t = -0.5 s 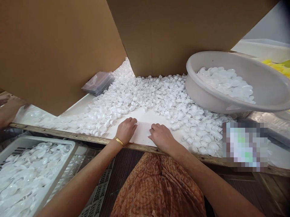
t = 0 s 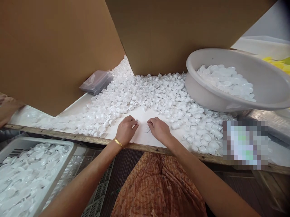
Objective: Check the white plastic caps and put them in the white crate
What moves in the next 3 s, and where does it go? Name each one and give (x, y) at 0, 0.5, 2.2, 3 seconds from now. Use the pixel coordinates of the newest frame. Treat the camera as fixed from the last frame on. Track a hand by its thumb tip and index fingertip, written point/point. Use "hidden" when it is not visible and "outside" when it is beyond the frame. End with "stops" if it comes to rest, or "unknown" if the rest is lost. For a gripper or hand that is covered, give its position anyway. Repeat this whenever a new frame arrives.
white plastic cap: (136, 124) (146, 126) hidden hidden
left hand: (138, 125)/(138, 126) (147, 129)/(144, 131) (73, 136)/(78, 136) (144, 126)/(144, 128)
right hand: (150, 124)/(149, 124) (150, 128)/(149, 127) (151, 131)/(147, 127) (149, 130)/(147, 123)

